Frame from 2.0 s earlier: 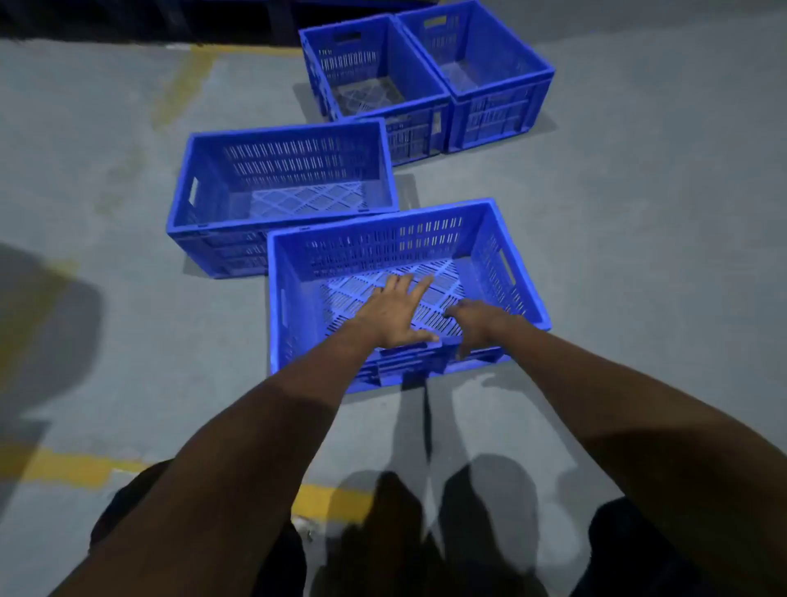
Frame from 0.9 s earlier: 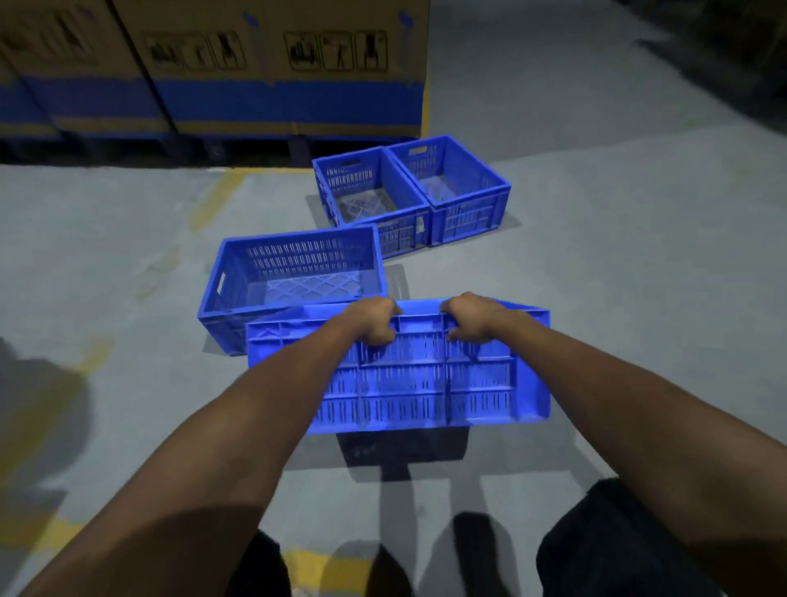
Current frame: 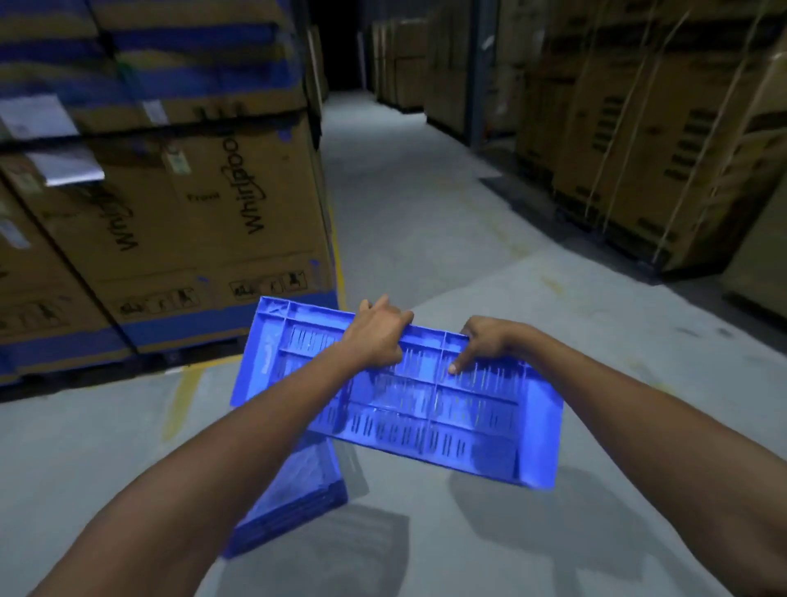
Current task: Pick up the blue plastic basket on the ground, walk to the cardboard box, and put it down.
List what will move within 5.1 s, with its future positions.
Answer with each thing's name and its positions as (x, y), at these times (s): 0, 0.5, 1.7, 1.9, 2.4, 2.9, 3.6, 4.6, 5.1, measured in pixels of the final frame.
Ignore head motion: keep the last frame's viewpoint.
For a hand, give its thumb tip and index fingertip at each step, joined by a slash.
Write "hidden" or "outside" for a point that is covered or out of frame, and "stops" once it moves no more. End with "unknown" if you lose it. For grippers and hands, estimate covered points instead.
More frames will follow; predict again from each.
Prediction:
blue plastic basket: (396, 391) (519, 282) (642, 195) (704, 190) (773, 181) outside outside outside outside
left hand: (391, 342)/(399, 326) (540, 278)/(525, 254) (666, 191)/(670, 178) (730, 183)/(739, 172) outside outside outside outside outside
right hand: (454, 376)/(469, 366) (572, 270)/(572, 233) (686, 192)/(707, 175) (752, 186)/(771, 173) outside outside outside outside outside

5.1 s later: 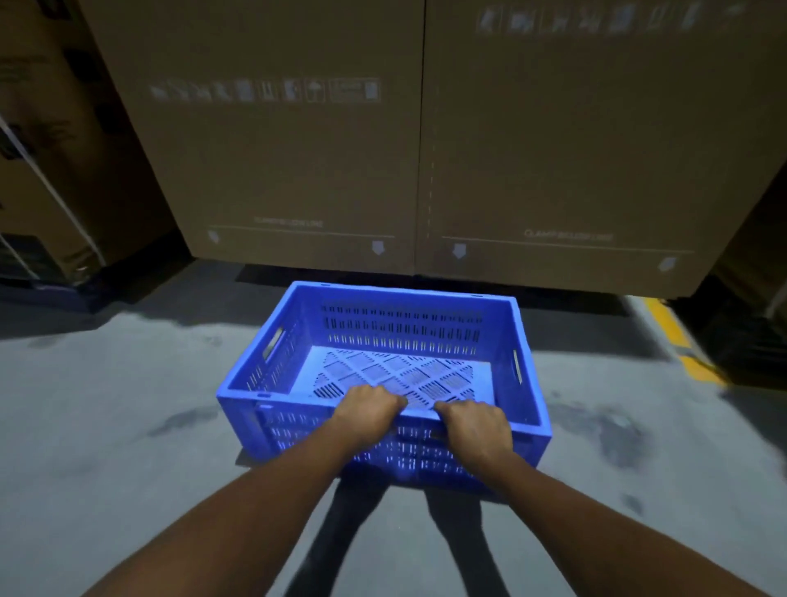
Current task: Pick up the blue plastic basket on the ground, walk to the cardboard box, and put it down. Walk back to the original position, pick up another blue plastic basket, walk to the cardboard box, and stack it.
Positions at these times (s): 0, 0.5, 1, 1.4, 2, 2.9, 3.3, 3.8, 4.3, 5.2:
left hand: (390, 419)/(391, 410) (396, 431)/(380, 417) (403, 443)/(398, 366) (381, 338)/(356, 267) unknown
right hand: (450, 419)/(443, 414) (437, 430)/(445, 417) (437, 446)/(439, 396) (442, 396)/(430, 287) unknown

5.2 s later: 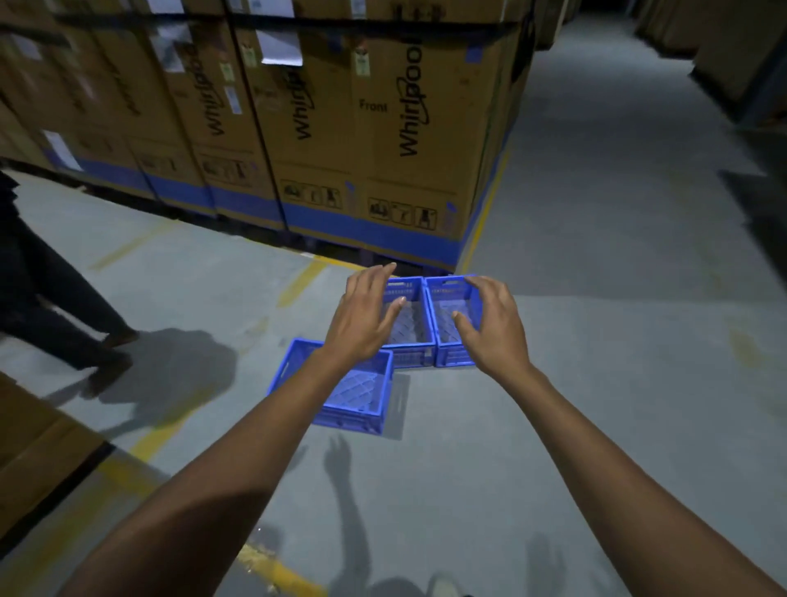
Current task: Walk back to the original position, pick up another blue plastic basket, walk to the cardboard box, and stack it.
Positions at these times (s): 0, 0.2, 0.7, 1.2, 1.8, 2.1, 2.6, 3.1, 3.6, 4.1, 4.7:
blue plastic basket: (342, 386) (342, 386) (342, 386) (342, 386) (366, 395) (369, 396) (377, 413) (401, 354) (564, 246) outside outside
left hand: (402, 296)/(391, 268) (358, 278)/(349, 252) (313, 257)/(314, 239) (323, 328)/(325, 311) (343, 422)/(352, 391) (349, 420)/(356, 416) (355, 417)/(363, 412) (365, 343)/(378, 343) (500, 265)/(525, 234) outside outside
right hand: (459, 313)/(469, 281) (413, 287)/(422, 257) (355, 274)/(370, 246) (349, 341)/(359, 318) (358, 421)/(363, 398) (373, 414)/(373, 410) (382, 420)/(383, 414) (401, 369)/(407, 359) (573, 261)/(584, 239) outside outside

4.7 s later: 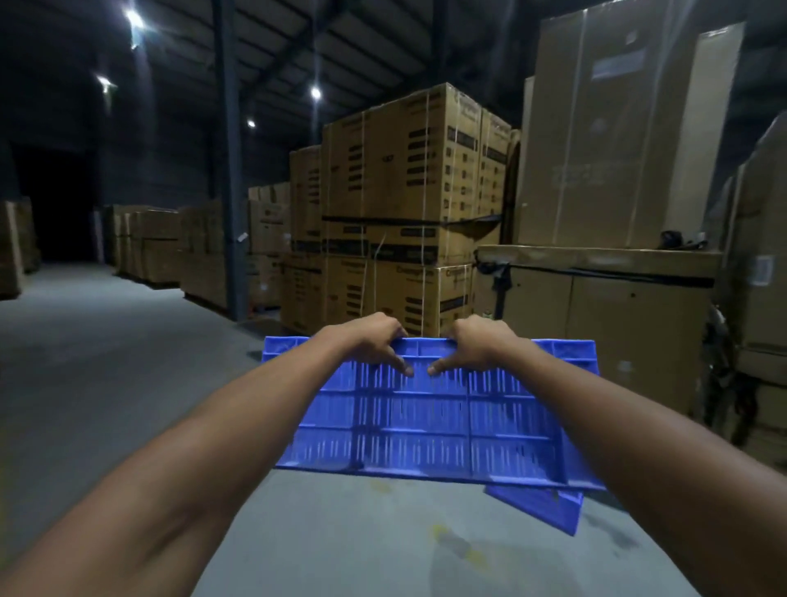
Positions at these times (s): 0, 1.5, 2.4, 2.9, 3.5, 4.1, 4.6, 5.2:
blue plastic basket: (430, 410) (481, 355) (501, 346) (498, 386) (495, 432) (502, 439) (527, 446) (541, 453)
left hand: (414, 373)/(407, 359) (470, 351)/(469, 343) (490, 349)/(490, 347) (487, 392)/(488, 391) (483, 436)/(487, 438) (490, 444)/(494, 446) (513, 450)/(517, 451) (526, 456)/(530, 457)
right hand: (423, 371)/(454, 357) (502, 356)/(505, 352) (517, 352)/(514, 352) (510, 397)/(508, 396) (510, 446)/(507, 445) (516, 451)/(514, 450) (540, 461)/(539, 459) (556, 468)/(556, 467)

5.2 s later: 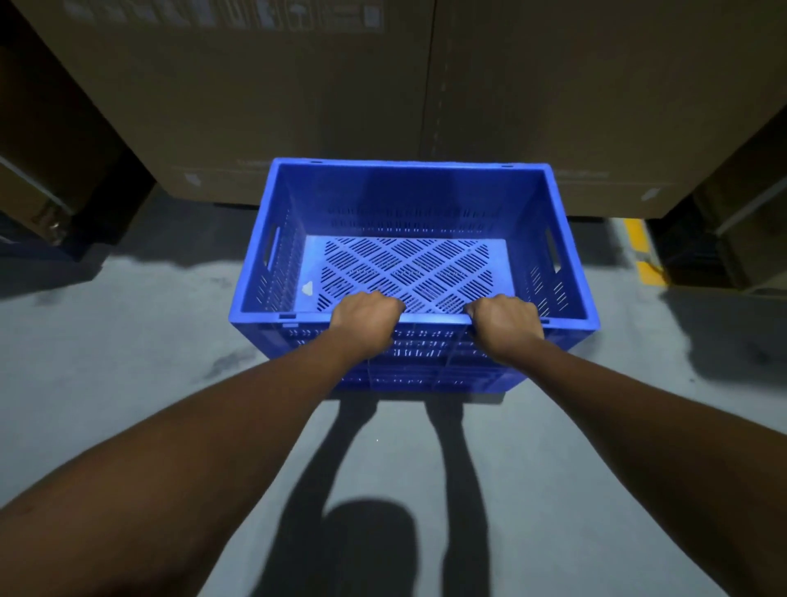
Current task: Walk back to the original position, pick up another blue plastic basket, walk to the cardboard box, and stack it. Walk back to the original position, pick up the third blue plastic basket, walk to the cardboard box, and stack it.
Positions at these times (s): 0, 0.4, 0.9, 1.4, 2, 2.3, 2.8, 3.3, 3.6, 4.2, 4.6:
left hand: (377, 324)/(388, 318) (393, 344)/(389, 294) (494, 141)/(391, 17) unknown
right hand: (479, 323)/(478, 323) (472, 346)/(469, 310) (588, 242)/(616, 90) unknown

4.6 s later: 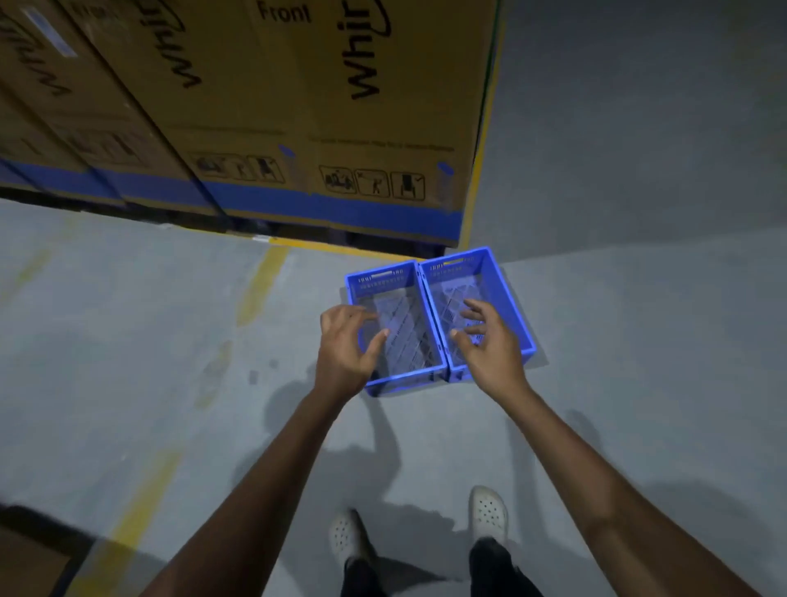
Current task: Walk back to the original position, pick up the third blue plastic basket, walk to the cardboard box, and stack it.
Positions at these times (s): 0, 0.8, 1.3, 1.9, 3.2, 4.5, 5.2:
blue plastic basket: (396, 327) (396, 327) (393, 327) (391, 325) (411, 357) outside hidden
left hand: (384, 329)/(375, 321) (352, 385)/(359, 361) (370, 386)/(373, 375) (372, 351)/(371, 338) (446, 353)/(426, 318) outside unknown
right hand: (454, 331)/(464, 302) (379, 386)/(382, 364) (390, 378)/(389, 375) (394, 341)/(391, 339) (617, 308)/(568, 290) unknown

